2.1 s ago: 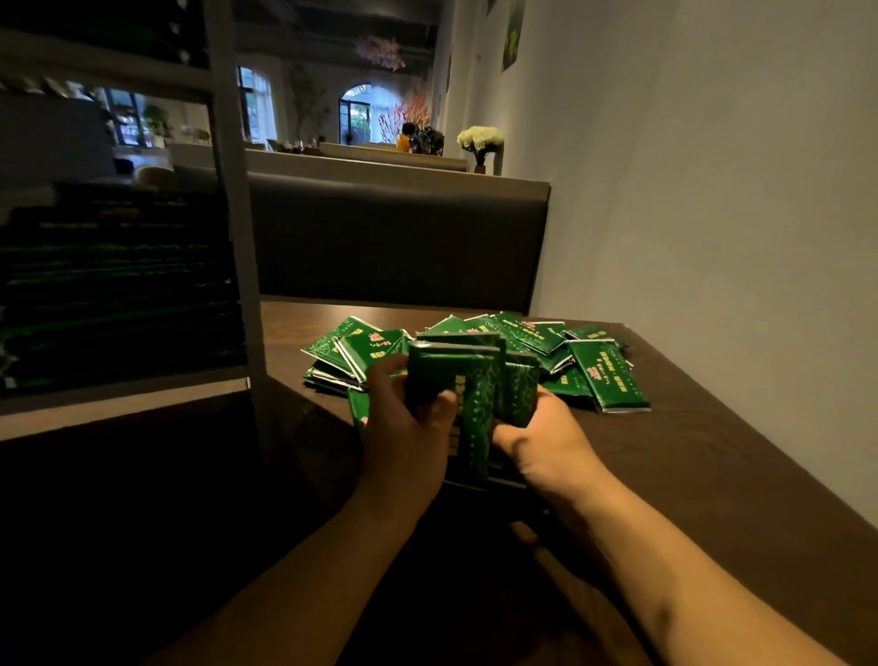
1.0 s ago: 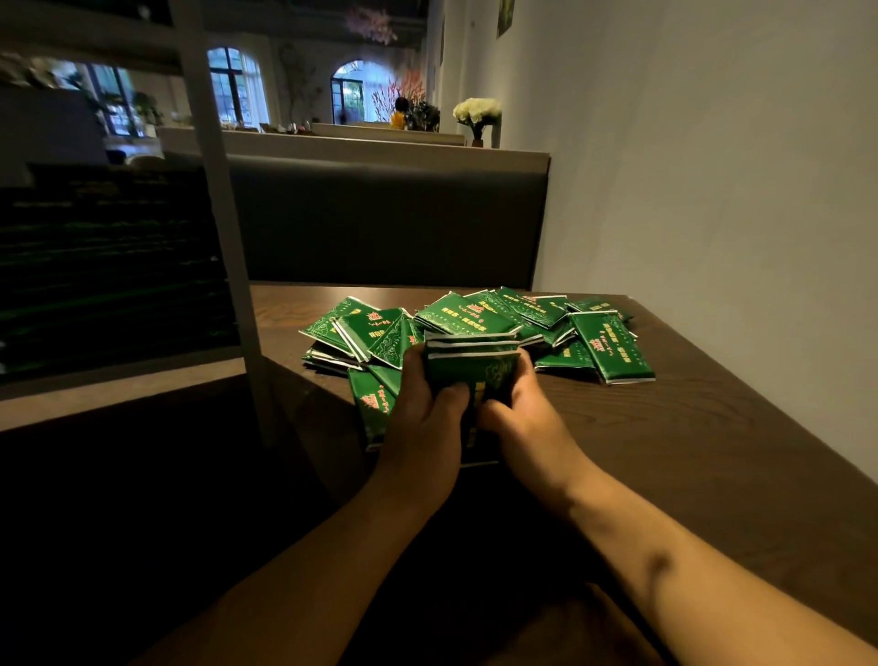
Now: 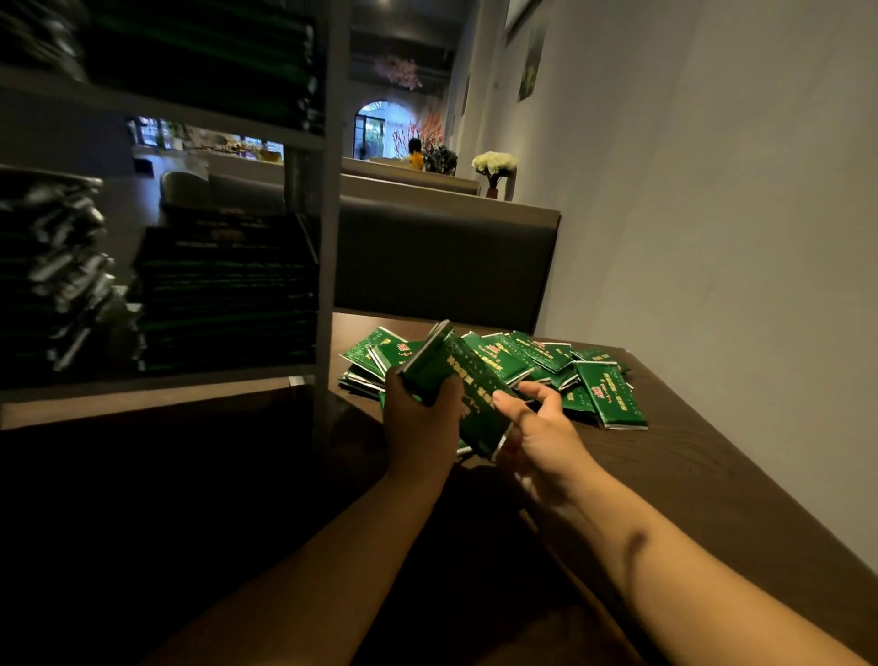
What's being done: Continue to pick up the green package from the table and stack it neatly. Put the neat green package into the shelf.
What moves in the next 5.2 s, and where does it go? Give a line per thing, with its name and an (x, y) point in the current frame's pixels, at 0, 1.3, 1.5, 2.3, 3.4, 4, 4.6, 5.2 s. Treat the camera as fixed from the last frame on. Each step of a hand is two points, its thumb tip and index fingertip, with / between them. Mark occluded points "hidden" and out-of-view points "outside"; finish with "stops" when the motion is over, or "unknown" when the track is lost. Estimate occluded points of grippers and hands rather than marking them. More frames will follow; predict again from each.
stack of green packets: (460, 389) outside outside outside outside hidden hidden hidden
stack of green packets: hidden hidden hidden hidden hidden (485, 358) (488, 387) (508, 434)
left hand: (455, 373)/(435, 358) outside outside outside (472, 273)/(473, 256) (461, 363)/(458, 327) (480, 401)/(464, 362) (491, 421)/(480, 404)
right hand: (488, 395)/(507, 383) outside outside outside (551, 276)/(522, 280) (505, 342)/(501, 333) (485, 378)/(488, 360) (491, 448)/(517, 404)

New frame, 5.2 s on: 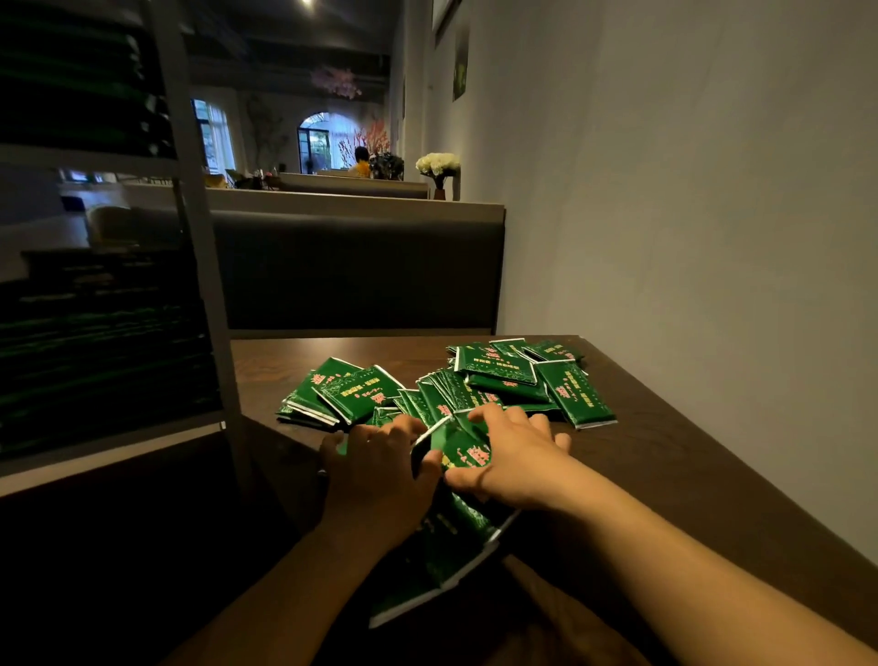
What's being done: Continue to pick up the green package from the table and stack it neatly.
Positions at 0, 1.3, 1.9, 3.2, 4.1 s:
stack of green packets: (456, 450) (419, 414) (429, 417) (395, 410) (414, 425)
left hand: (437, 439)/(425, 421) (411, 409)/(419, 388) (404, 406)/(428, 415) (393, 409)/(394, 383) (410, 417)/(384, 374)
right hand: (439, 468)/(465, 415) (454, 411)/(432, 405) (458, 407)/(462, 412) (479, 441)/(512, 400) (433, 425)/(457, 372)

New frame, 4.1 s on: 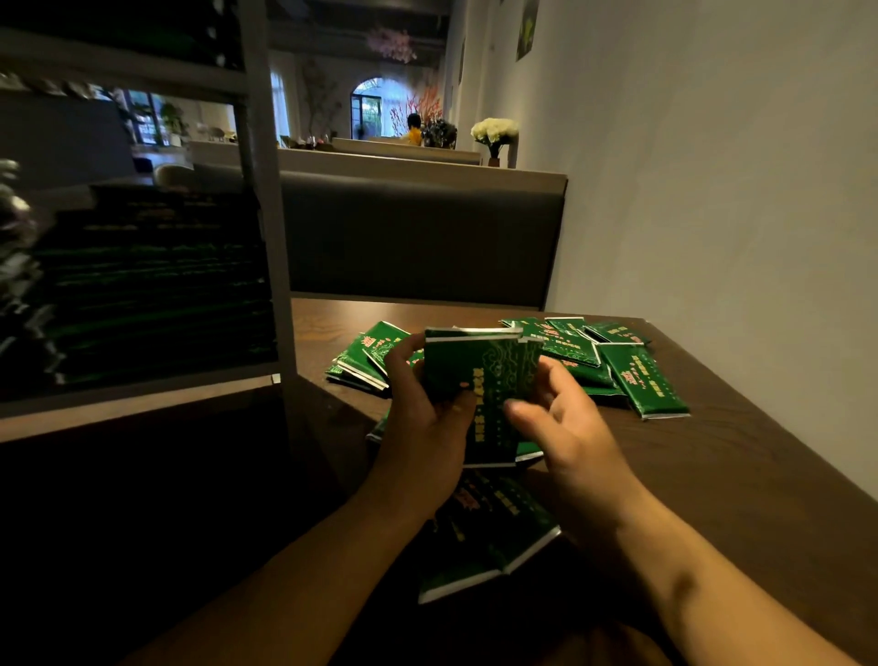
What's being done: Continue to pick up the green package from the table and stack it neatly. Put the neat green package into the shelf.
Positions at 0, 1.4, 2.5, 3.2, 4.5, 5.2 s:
stack of green packets: (476, 395) (439, 206) outside outside outside hidden
left hand: (471, 388)/(447, 337) (443, 183)/(457, 195) unknown
right hand: (496, 398)/(523, 344) (539, 196)/(526, 176) outside outside (528, 270)/(496, 280) (603, 356)/(590, 351)

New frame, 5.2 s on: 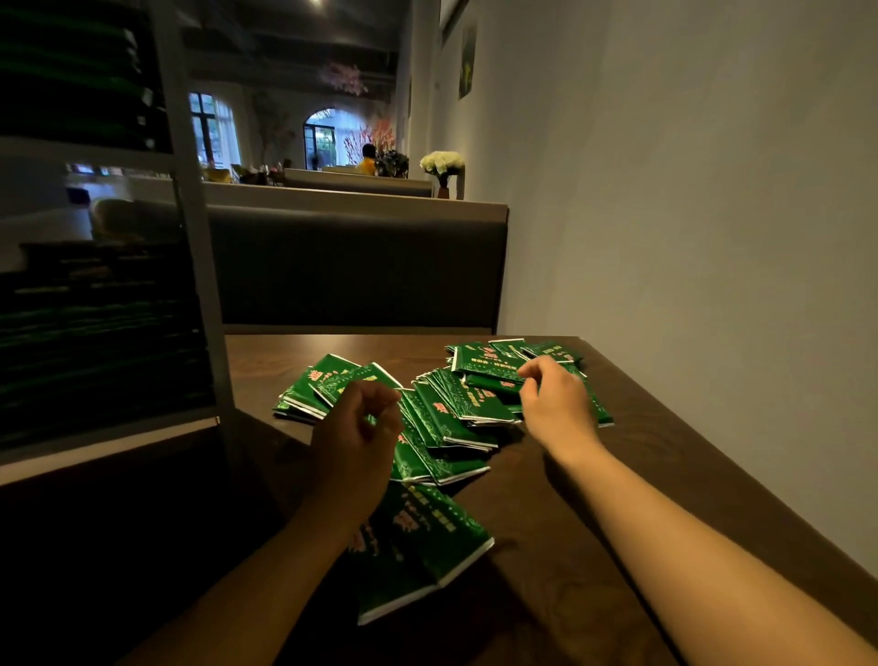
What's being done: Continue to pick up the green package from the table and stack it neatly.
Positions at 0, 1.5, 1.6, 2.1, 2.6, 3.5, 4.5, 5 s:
stack of green packets: hidden (388, 412) (390, 414) (392, 417) (393, 413) (374, 412) (369, 401) (380, 409)
green packet: (593, 404) hidden hidden (548, 394) (463, 368) (400, 410) (393, 392) (405, 405)
green packet: (491, 361) (491, 361) (491, 361) (491, 361) (496, 368) (502, 378) (413, 352) (371, 361)
left hand: (392, 404)/(398, 398) (381, 393)/(384, 395) (384, 394)/(385, 397) (387, 398)/(388, 400) (383, 398)/(388, 393) (365, 392)/(335, 364) (358, 391)/(349, 363) (378, 394)/(364, 361)
right hand: (531, 375)/(520, 370) (509, 384)/(486, 378) (524, 394)/(505, 385) (519, 410)/(521, 395) (512, 373)/(502, 354) (526, 413)/(507, 408) (465, 410)/(449, 385) (434, 416)/(427, 411)

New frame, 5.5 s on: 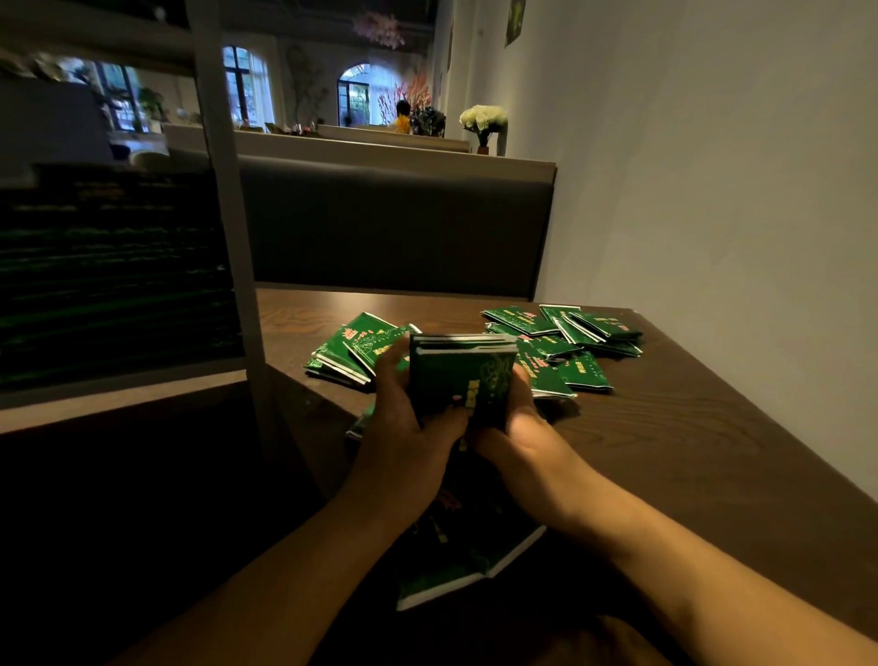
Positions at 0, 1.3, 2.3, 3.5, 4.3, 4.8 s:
stack of green packets: (462, 391) (433, 380) (482, 413) (474, 406) (450, 376) (344, 295)
green packet: (538, 373) (528, 368) (547, 425) hidden hidden hidden
left hand: (463, 408)/(439, 338) (439, 373)/(427, 344) (491, 413)/(479, 367) (450, 411)/(450, 343) (432, 339)/(426, 338) (308, 242)/(356, 262)
right hand: (461, 419)/(456, 368) (533, 401)/(518, 367) (536, 367)/(538, 315) (466, 429)/(462, 368) (495, 363)/(479, 360) (330, 343)/(322, 215)

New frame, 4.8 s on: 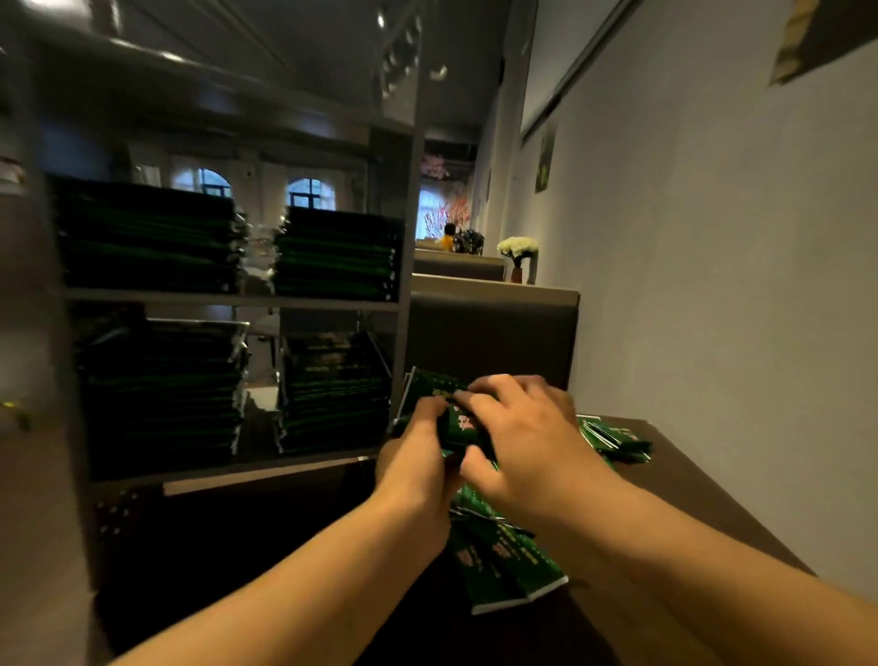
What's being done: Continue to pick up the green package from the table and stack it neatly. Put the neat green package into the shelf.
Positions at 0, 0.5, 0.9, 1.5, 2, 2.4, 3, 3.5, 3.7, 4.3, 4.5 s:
stack of green packets: (450, 416) (342, 244) (326, 197) (324, 213) (333, 205) (333, 205) hidden hidden hidden hidden hidden
green packet: hidden hidden hidden hidden hidden hidden (469, 485) (449, 469) (449, 453) (469, 487) (470, 483)
left hand: (449, 400)/(464, 406) (298, 220)/(321, 233) (278, 275)/(275, 254) (272, 253)/(272, 230) (420, 366)/(421, 353) (478, 458)/(482, 454) (482, 492)/(458, 469) (445, 464)/(442, 433) (444, 441)/(443, 419) (476, 482)/(452, 464) (483, 486)/(451, 469)
right hand: (461, 442)/(452, 387) (352, 256)/(348, 213) (324, 217)/(312, 161) (317, 218)/(322, 179) (436, 377)/(421, 374) (522, 467)/(507, 465) (511, 487)/(520, 467) (511, 478)/(517, 469) (517, 457)/(512, 462) (534, 457)/(539, 444) (531, 460)/(538, 443)

